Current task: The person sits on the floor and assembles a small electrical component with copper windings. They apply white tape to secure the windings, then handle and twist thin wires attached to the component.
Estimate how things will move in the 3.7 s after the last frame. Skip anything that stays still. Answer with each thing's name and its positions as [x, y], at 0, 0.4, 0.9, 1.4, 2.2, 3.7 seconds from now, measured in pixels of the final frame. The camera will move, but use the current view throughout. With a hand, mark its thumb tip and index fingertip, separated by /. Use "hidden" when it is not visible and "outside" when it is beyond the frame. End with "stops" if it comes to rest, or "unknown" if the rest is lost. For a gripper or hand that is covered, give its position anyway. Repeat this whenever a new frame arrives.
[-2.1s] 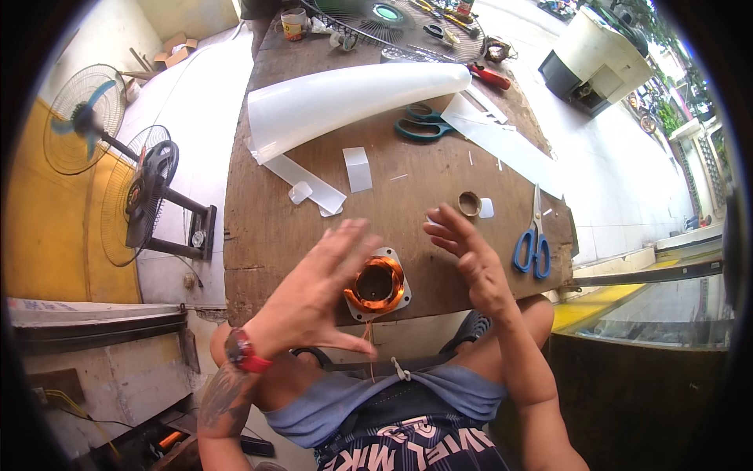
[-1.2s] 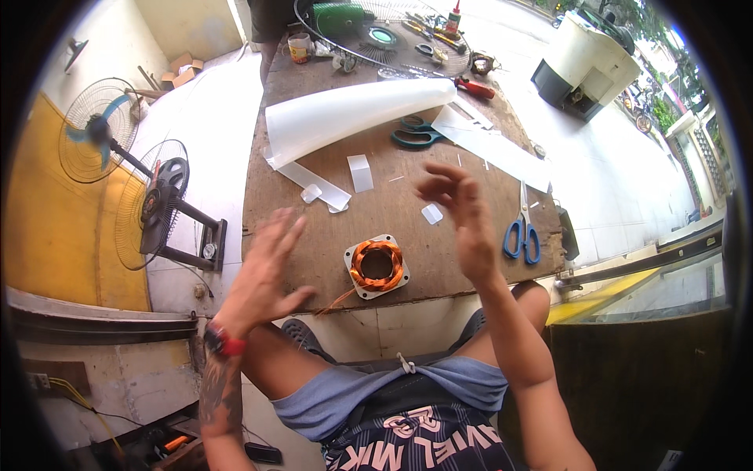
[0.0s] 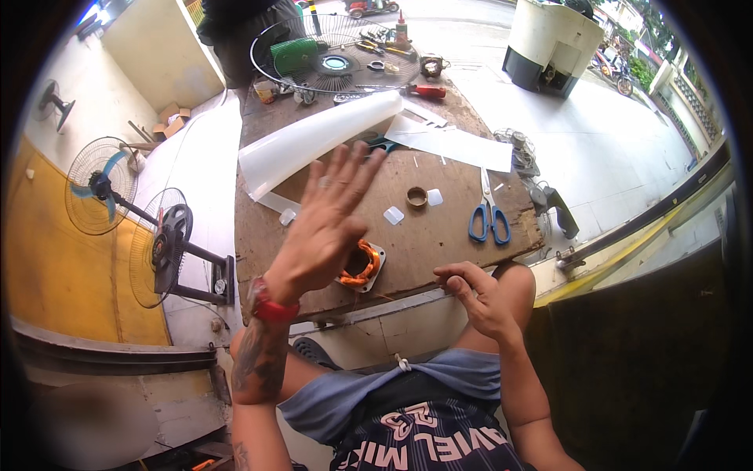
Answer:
copper-wound motor stator with thin lead wires: [360, 265] [359, 266] [363, 264] [342, 259] [359, 268] [360, 264]
left hand: [379, 231]/[375, 150] [353, 310]/[365, 222] [376, 290]/[365, 234] [292, 238]/[356, 235] [349, 259]/[350, 244] [360, 294]/[357, 273]
right hand: [446, 281]/[438, 272] [353, 305]/[395, 235] [395, 288]/[397, 287] [354, 291]/[339, 220] [366, 253]/[362, 240] [369, 286]/[365, 269]

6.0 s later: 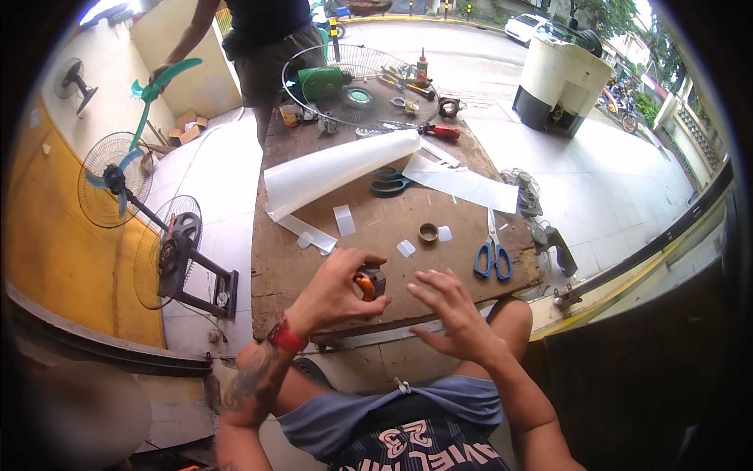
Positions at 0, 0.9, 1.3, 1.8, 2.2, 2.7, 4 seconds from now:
left hand: [382, 302]/[376, 263] [409, 376]/[400, 354] [348, 309]/[354, 284] [288, 260]/[290, 259] [348, 335]/[336, 312] [357, 301]/[365, 269] [369, 309]/[370, 309]
right hand: [418, 328]/[412, 289] [384, 300]/[369, 318] [407, 302]/[396, 325] [409, 286]/[394, 279] [390, 278]/[381, 275] [393, 219]/[389, 218] [404, 321]/[392, 326]

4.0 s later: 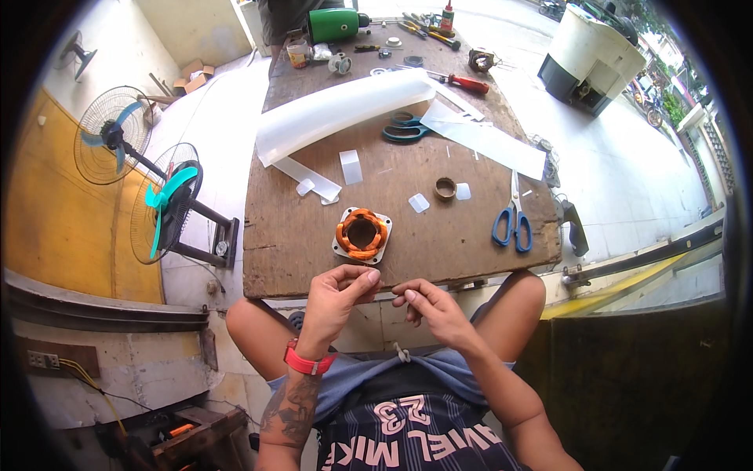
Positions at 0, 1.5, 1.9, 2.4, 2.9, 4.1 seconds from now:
left hand: [371, 272]/[373, 272] [357, 287]/[360, 291] [361, 295]/[362, 302] [361, 284]/[366, 286] [379, 314]/[372, 303] [359, 286]/[366, 275]
right hand: [409, 288]/[396, 292] [382, 308]/[386, 314] [386, 307]/[388, 313] [380, 312]/[383, 314] [381, 264]/[366, 272] [399, 278]/[383, 281]

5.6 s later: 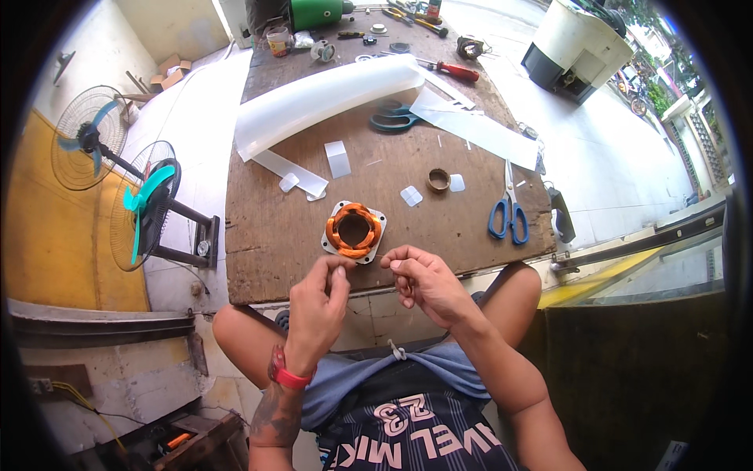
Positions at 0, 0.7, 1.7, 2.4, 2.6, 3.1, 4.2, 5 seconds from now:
left hand: [345, 273]/[353, 269] [361, 294]/[357, 278] [345, 306]/[348, 293] [354, 285]/[358, 273] [354, 294]/[357, 284] [356, 298]/[356, 283] [357, 299]/[357, 294] [383, 185]/[379, 191]
right hand: [388, 265]/[377, 265] [375, 299]/[372, 283] [375, 281]/[370, 280] [380, 299]/[377, 282] [380, 298]/[377, 284] [373, 303]/[371, 291] [404, 286]/[394, 275] [449, 158]/[433, 161]

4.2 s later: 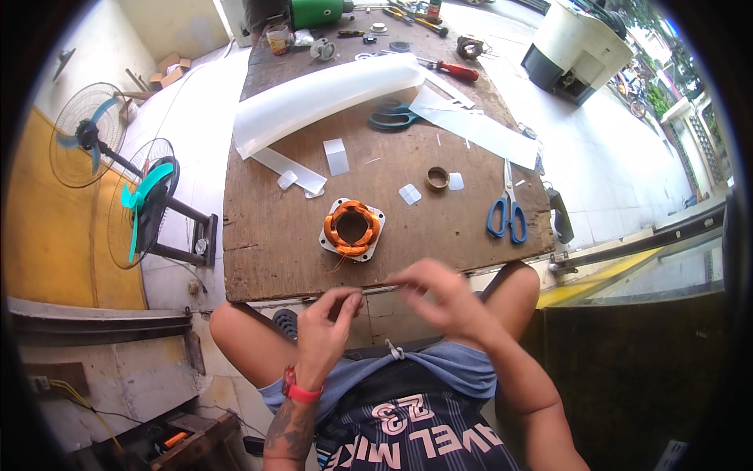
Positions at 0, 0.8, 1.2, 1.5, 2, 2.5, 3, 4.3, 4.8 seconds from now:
left hand: [355, 298]/[355, 292] [382, 182]/[378, 189] [394, 151]/[386, 165] [339, 134]/[339, 138] [330, 312]/[330, 297] [377, 329]/[362, 316] [323, 273]/[338, 275] [382, 316]/[385, 301] [365, 285]/[371, 277]
right hand: [402, 285]/[393, 274] [448, 156]/[432, 159] [391, 237]/[389, 246] [391, 267]/[366, 282] [377, 283]/[358, 290] [369, 301]/[368, 306] [390, 268]/[381, 271] [391, 289]/[381, 287] [388, 286]/[387, 267]

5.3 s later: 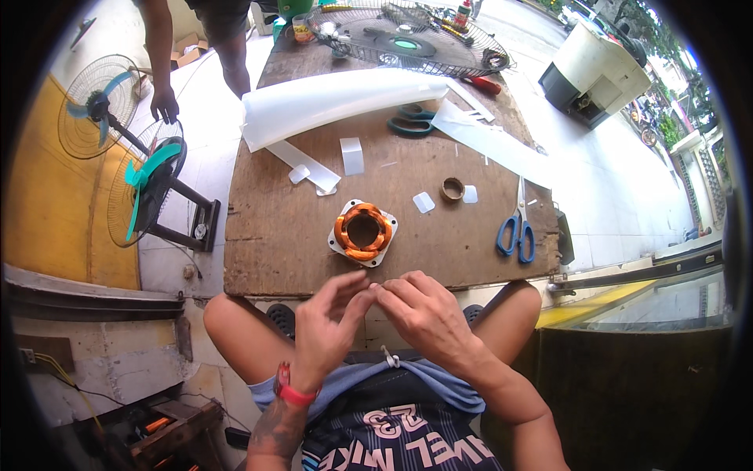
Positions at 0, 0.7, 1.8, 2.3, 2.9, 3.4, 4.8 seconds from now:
left hand: [364, 291]/[366, 280] [364, 295]/[363, 278] [376, 327]/[373, 313] [372, 329]/[369, 330] [362, 287]/[366, 281] [361, 284]/[361, 272] [359, 305]/[357, 292]
right hand: [391, 306]/[377, 288] [385, 297]/[385, 283] [376, 284]/[368, 279] [393, 284]/[383, 287] [393, 284]/[391, 275] [387, 310]/[378, 289] [390, 301]/[386, 291]

